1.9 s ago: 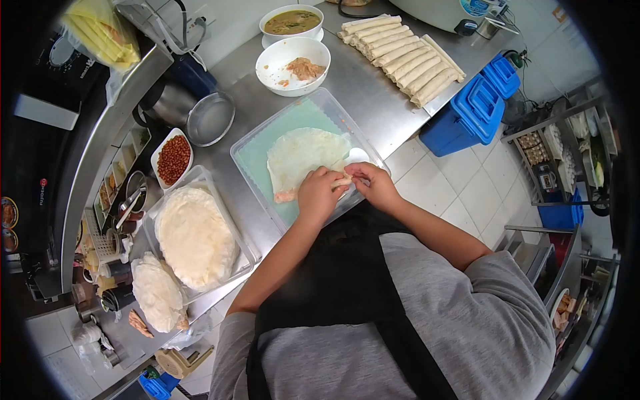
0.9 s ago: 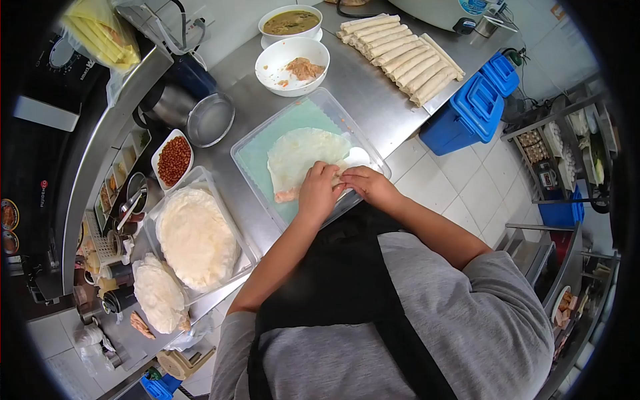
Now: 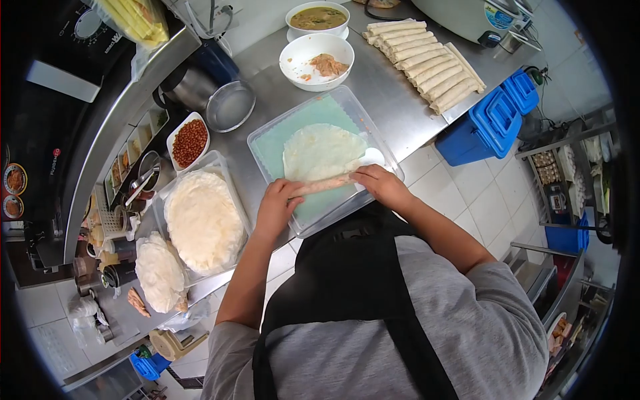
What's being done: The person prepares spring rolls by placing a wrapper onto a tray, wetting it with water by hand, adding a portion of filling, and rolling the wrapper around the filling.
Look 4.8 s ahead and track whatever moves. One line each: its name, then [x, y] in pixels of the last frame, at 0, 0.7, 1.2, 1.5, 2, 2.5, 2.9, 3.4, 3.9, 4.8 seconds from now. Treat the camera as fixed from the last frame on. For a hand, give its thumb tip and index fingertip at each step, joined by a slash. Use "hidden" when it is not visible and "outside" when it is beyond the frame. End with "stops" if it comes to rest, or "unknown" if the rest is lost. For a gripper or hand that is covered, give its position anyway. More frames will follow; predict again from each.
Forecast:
spring roll (wrapper with filling): [323, 172] [325, 172] [324, 169] [323, 168] [322, 168] [323, 168] [324, 168] [323, 167] [323, 160] [321, 159]
left hand: [303, 201]/[300, 186] [291, 189]/[287, 187] [300, 189]/[291, 176] [293, 181]/[290, 180] [295, 189]/[287, 170] [287, 184]/[284, 167] [285, 179]/[288, 160] [299, 184]/[295, 170] [325, 177]/[326, 160] [335, 170]/[333, 157]
right hand: [365, 186]/[353, 175] [360, 173]/[358, 169] [359, 166]/[357, 159] [359, 178]/[356, 166] [357, 170]/[355, 161] [357, 170]/[354, 161] [357, 171]/[355, 162] [358, 168]/[358, 163] [357, 164]/[355, 159] [359, 147]/[357, 136]

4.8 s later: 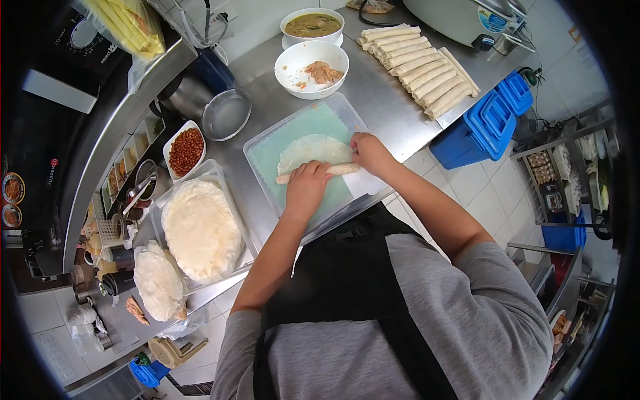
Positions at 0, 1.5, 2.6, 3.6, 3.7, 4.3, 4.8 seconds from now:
left hand: [331, 178]/[329, 166] [338, 172]/[340, 157] [340, 172]/[342, 159] [338, 174]/[341, 160] [337, 174]/[339, 160] [285, 179]/[291, 167] [276, 171]/[276, 160]
right hand: [354, 154]/[353, 144] [362, 156]/[361, 143] [361, 166]/[359, 145] [354, 179]/[349, 161] [353, 174]/[349, 159] [352, 167]/[349, 159] [355, 163]/[353, 155]

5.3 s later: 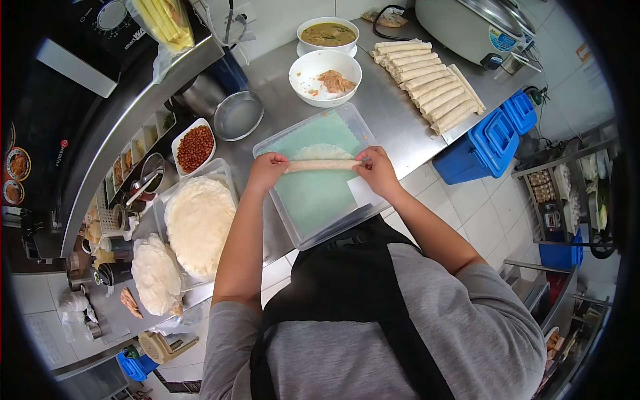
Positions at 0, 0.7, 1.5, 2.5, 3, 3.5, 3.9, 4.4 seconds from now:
spring roll (wrapper with filling): [323, 165] [321, 159] [329, 177] [329, 180] [329, 175] [311, 146] [298, 154] [311, 189]
left hand: [286, 165]/[286, 162] [296, 169]/[297, 159] [320, 191]/[322, 176] [326, 195]/[319, 166] [325, 184]/[318, 156] [289, 146]/[286, 125] [323, 134]/[316, 120] [349, 187]/[340, 191]
right hand: [357, 165]/[359, 159] [356, 167]/[347, 157] [343, 186]/[335, 173] [336, 192]/[329, 166] [330, 180]/[328, 151] [328, 161]/[330, 148] [301, 201]/[295, 184] [407, 233]/[319, 181]

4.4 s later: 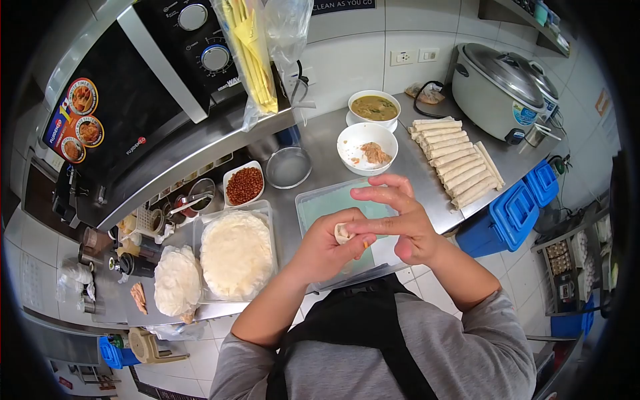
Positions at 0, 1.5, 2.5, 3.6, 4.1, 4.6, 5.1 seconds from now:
spring roll (wrapper with filling): [344, 234] [436, 203] [493, 163] stops
thin round spring roll wrapper: hidden hidden hidden [236, 253] [204, 251] [337, 227] [340, 227]
left hand: [369, 238]/[363, 240] [452, 178]/[447, 175] [270, 270]/[254, 265] [255, 260]/[251, 255] [188, 248]/[196, 238] [281, 243]/[282, 238] [328, 222]/[327, 208]
right hand: [400, 267]/[350, 229] [427, 238]/[422, 223] [488, 145]/[488, 155] [424, 265]/[428, 267] [324, 262]/[320, 241] [368, 211]/[374, 191] [366, 244]/[362, 232]

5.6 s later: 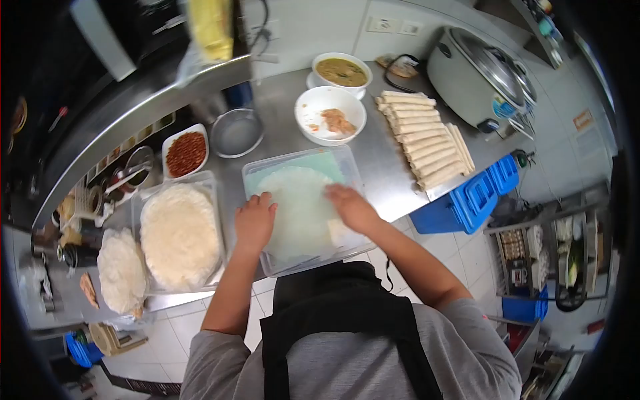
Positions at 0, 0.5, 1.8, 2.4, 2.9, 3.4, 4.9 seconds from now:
portion of pinkish filling: hidden hidden hidden [333, 120] [329, 114] [339, 125] [294, 225]
left hand: [275, 212]/[270, 197] [269, 221]/[266, 206] [270, 218]/[262, 202] [270, 220]/[262, 204] [270, 222]/[262, 204] [287, 238]/[277, 220] [287, 229]/[287, 222]
right hand: [339, 205]/[327, 194] [230, 156]/[234, 138] [327, 190]/[339, 165] [334, 185]/[334, 145] [334, 147]/[327, 126] [334, 139]/[343, 128] [299, 234]/[297, 226]

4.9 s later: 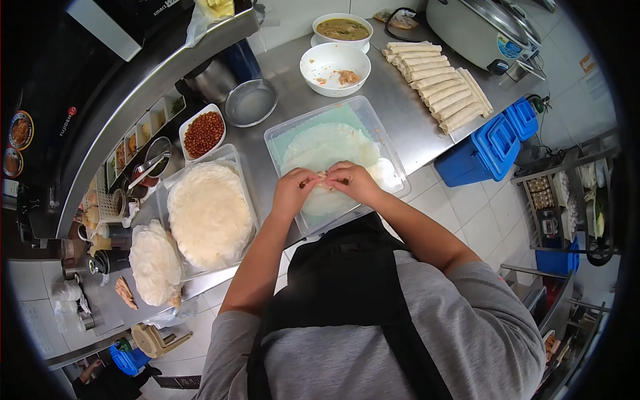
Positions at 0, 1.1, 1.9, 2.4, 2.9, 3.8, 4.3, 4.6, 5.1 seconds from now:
portion of pinkish filling: [323, 180] [309, 187] [332, 181] [337, 182] [329, 184] stops
small pinch of pinkish filling: hidden hidden hidden hidden hidden [370, 73] [359, 181] [355, 186] [362, 180]
left hand: [317, 186]/[315, 179] [306, 196]/[305, 178] [330, 190]/[331, 170] [341, 188]/[340, 175] [325, 196]/[306, 165] [315, 192]/[302, 171] [356, 186]/[355, 177] [349, 183]/[348, 176] [355, 187]/[353, 173]
right hand: [330, 189]/[327, 181] [318, 193]/[314, 181] [344, 186]/[339, 174] [350, 184]/[349, 176] [348, 127]/[341, 92] [368, 88]/[361, 73] [360, 183]/[358, 175] [355, 194]/[351, 175] [368, 183]/[366, 171]

